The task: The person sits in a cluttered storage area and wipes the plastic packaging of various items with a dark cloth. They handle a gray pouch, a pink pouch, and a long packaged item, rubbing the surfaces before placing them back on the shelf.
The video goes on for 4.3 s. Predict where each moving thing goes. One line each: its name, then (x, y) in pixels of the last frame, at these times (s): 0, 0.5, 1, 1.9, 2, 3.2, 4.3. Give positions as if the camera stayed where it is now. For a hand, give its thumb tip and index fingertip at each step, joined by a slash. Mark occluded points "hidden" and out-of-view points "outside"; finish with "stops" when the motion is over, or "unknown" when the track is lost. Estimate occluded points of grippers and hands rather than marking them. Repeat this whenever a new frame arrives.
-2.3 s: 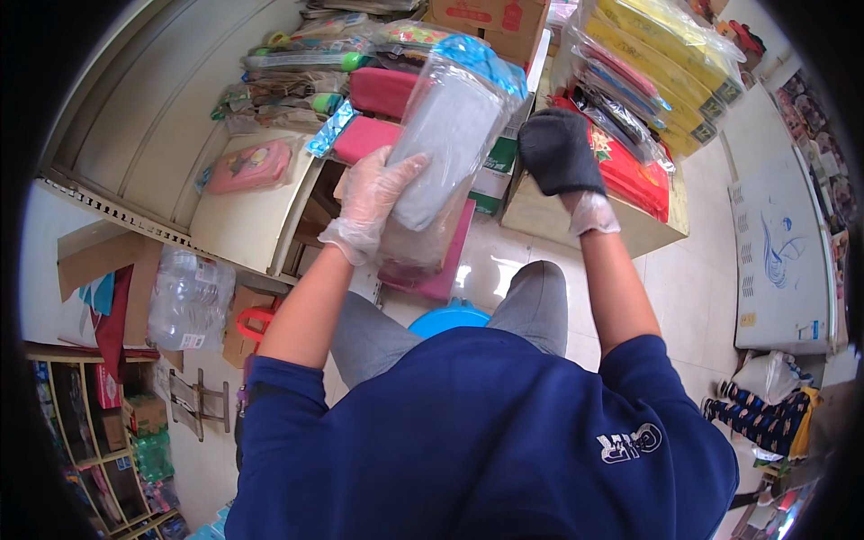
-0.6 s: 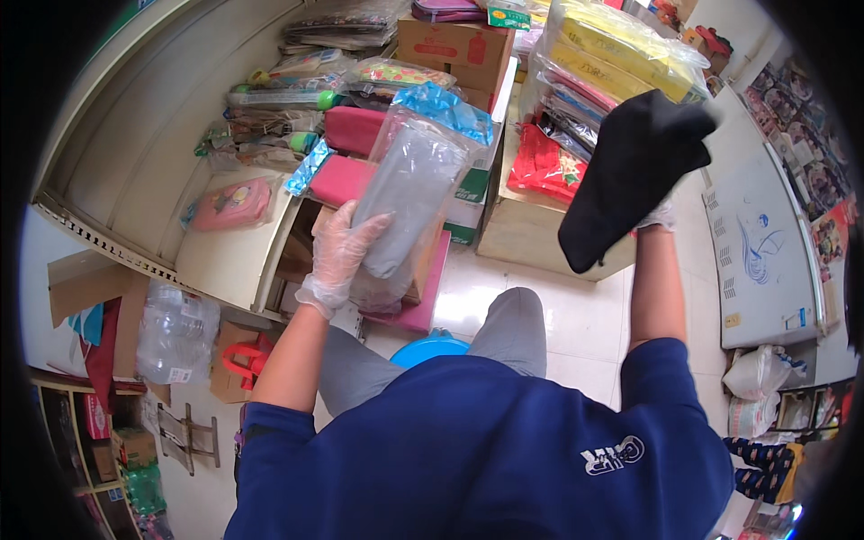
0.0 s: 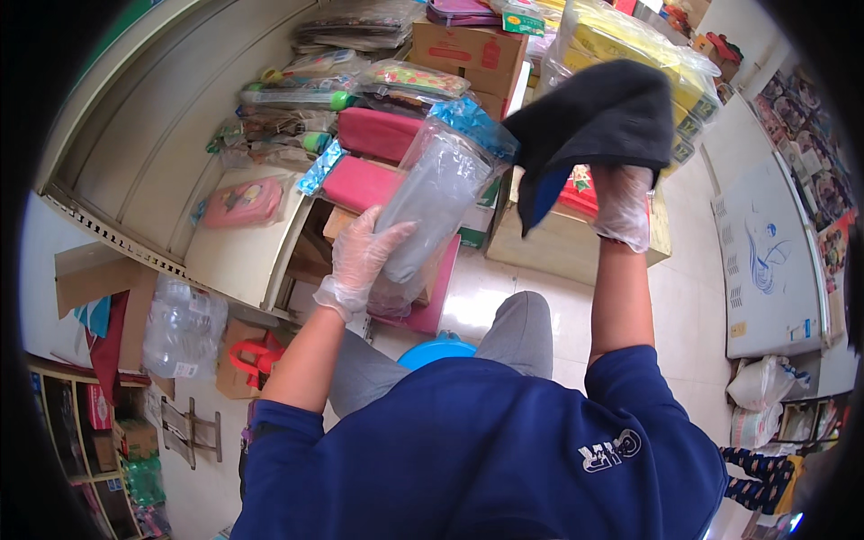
gray pouch in plastic wrap: (432, 202) (447, 203) (445, 225) (474, 219) (474, 221) (432, 196) (440, 164)
dark gray and blue cloth: (594, 124) (588, 152) (506, 207) (538, 191) (538, 191) (494, 197) (494, 208)
left hand: (414, 226)/(401, 215) (424, 227)/(403, 214) (441, 239)/(417, 224) (463, 250)/(438, 238) (462, 251)/(438, 238) (415, 217)/(410, 210) (430, 182)/(429, 177)
right hand: (623, 130)/(615, 104) (594, 178)/(587, 133) (502, 163)/(517, 139) (586, 117)/(562, 126) (588, 118)/(564, 126) (531, 171)/(483, 156) (515, 175)/(486, 159)

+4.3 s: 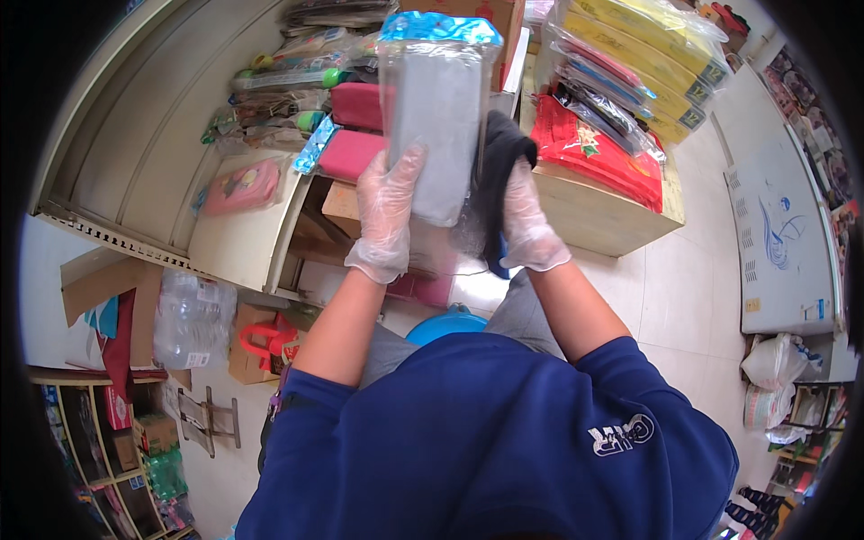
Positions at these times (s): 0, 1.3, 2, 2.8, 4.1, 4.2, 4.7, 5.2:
gray pouch in plastic wrap: (436, 132) (411, 75) (348, 81) (379, 138) stops
pink cartoon pouch in plastic wrap: (240, 188) (240, 188) (240, 188) (240, 188) (217, 218) (210, 242) (208, 257) (207, 252)
dark gray and blue cloth: (497, 175) (514, 184) (481, 198) (536, 206) (540, 203) (537, 203) (552, 170) (550, 189)
left hand: (424, 150)/(425, 146) (399, 85)/(401, 90) (322, 89)/(334, 88) (299, 184)/(305, 187) (237, 244)/(233, 243) (222, 282)/(220, 281) (190, 274)/(215, 285) (205, 273)/(218, 274)
right hand: (516, 139)/(486, 125) (533, 148)/(498, 141) (475, 178)/(468, 159) (559, 176)/(555, 152) (560, 166)/(558, 148) (557, 167)/(554, 150) (592, 127)/(571, 110) (582, 145)/(563, 134)

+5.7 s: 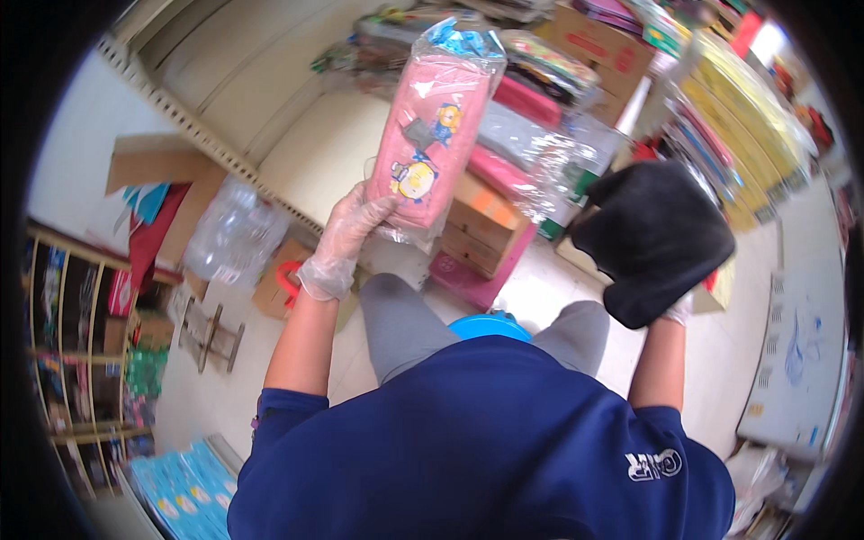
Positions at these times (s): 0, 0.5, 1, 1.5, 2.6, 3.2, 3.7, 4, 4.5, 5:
pink cartoon pouch in plastic wrap: (429, 138) (635, 190) (616, 247) (551, 245) (551, 211) (518, 204) (477, 172) (500, 165) (533, 180) (539, 193)
dark gray and blue cloth: (652, 236) (599, 247) (647, 231) (643, 229) (576, 235) (579, 243) (620, 227) (671, 208) (623, 208) (610, 213)
left hand: (391, 196)/(394, 183) (577, 246)/(578, 225) (550, 278)/(555, 255) (488, 265)/(493, 235) (517, 170)/(529, 162) (436, 149)/(452, 142) (376, 147)/(385, 134) (398, 137)/(402, 126) (435, 150)/(442, 137) (457, 171)/(463, 158)
right hand: (684, 208)/(668, 195) (610, 207)/(608, 201) (669, 186)/(669, 183) (697, 198)/(689, 191) (570, 226)/(579, 189) (588, 236)/(577, 208) (645, 209)/(640, 188) (695, 183)/(697, 174) (616, 173)/(624, 154) (608, 165)/(609, 157)

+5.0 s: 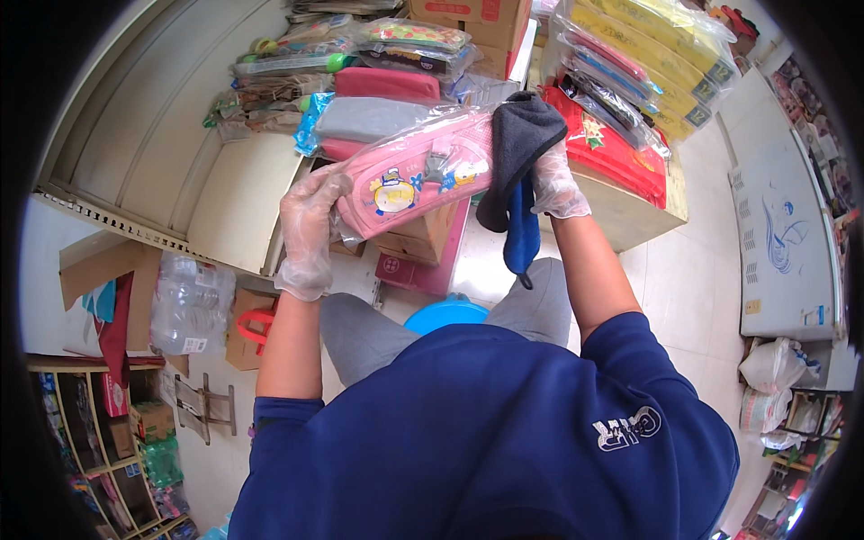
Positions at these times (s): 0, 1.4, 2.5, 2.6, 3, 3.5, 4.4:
pink cartoon pouch in plastic wrap: (416, 173) (390, 192) (328, 144) (358, 127) (487, 106) (483, 88) (437, 69)
dark gray and blue cloth: (520, 165) (505, 188) (543, 163) (551, 154) (526, 148) (477, 165) (543, 142)
left hand: (342, 179)/(347, 164) (321, 167)/(337, 154) (237, 172)/(241, 161) (266, 160)/(270, 151) (404, 136)/(405, 123) (418, 131)/(422, 119) (481, 171)/(496, 72)
right hand: (502, 118)/(502, 109) (486, 183)/(475, 165) (535, 150)/(528, 130) (527, 148)/(531, 111) (504, 124)/(532, 92) (451, 149)/(448, 142) (512, 138)/(515, 125)

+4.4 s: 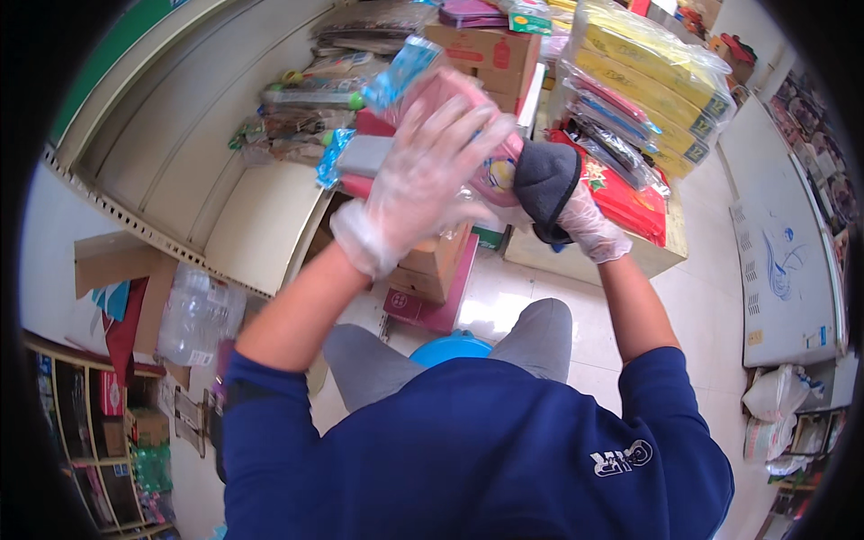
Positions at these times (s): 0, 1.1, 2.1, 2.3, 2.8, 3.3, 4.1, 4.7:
pink cartoon pouch in plastic wrap: (452, 115) (435, 143) (387, 138) (385, 148) (469, 202) (462, 218) (452, 227) (482, 185)
dark gray and blue cloth: (547, 185) (526, 213) (476, 202) (529, 206) (518, 170) (548, 180) (552, 188) (520, 197)
left hand: (489, 212)/(505, 121) (497, 160)/(503, 171) (348, 135)/(378, 122) (358, 131)/(374, 117) (477, 181)/(471, 174) (475, 209)/(456, 197) (455, 201)/(455, 196) (448, 147)/(470, 153)
right hand: (518, 181)/(521, 170) (499, 204)/(499, 189) (449, 208)/(449, 178) (512, 190)/(513, 178) (504, 137)/(509, 115) (554, 140)/(554, 145) (541, 157)/(551, 156) (483, 179)/(491, 170)

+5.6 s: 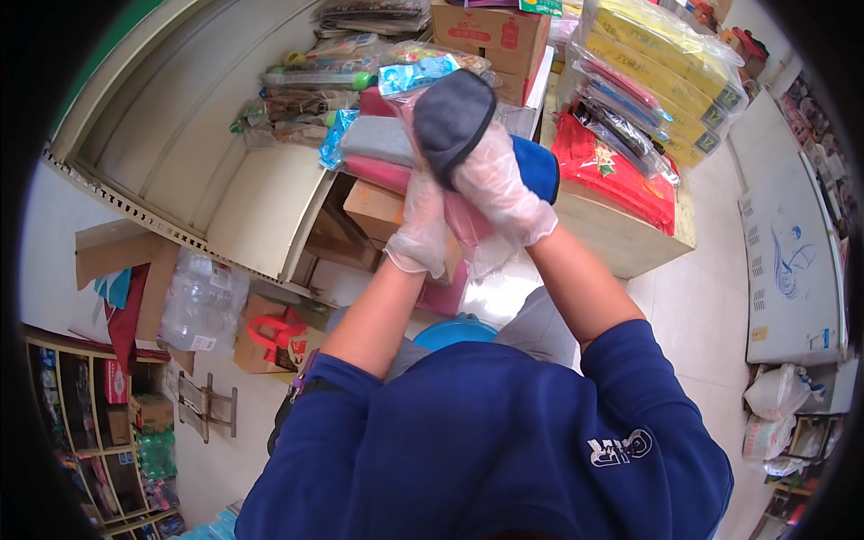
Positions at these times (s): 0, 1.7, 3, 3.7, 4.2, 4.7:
pink cartoon pouch in plastic wrap: (452, 169) (458, 184) (440, 236) (455, 242) (459, 236) (487, 156)
dark gray and blue cloth: (459, 124) (549, 173) (527, 163) (500, 158) (536, 147) (541, 129)
left hand: (429, 140)/(450, 132) (446, 167)/(453, 158) (464, 217)/(469, 203) (479, 215)/(486, 206) (481, 219)/(486, 204) (490, 129)/(493, 117)
right hand: (439, 139)/(430, 117) (533, 156)/(527, 131) (525, 132)/(507, 121) (482, 138)/(497, 130) (548, 102)/(547, 108) (550, 98)/(531, 92)

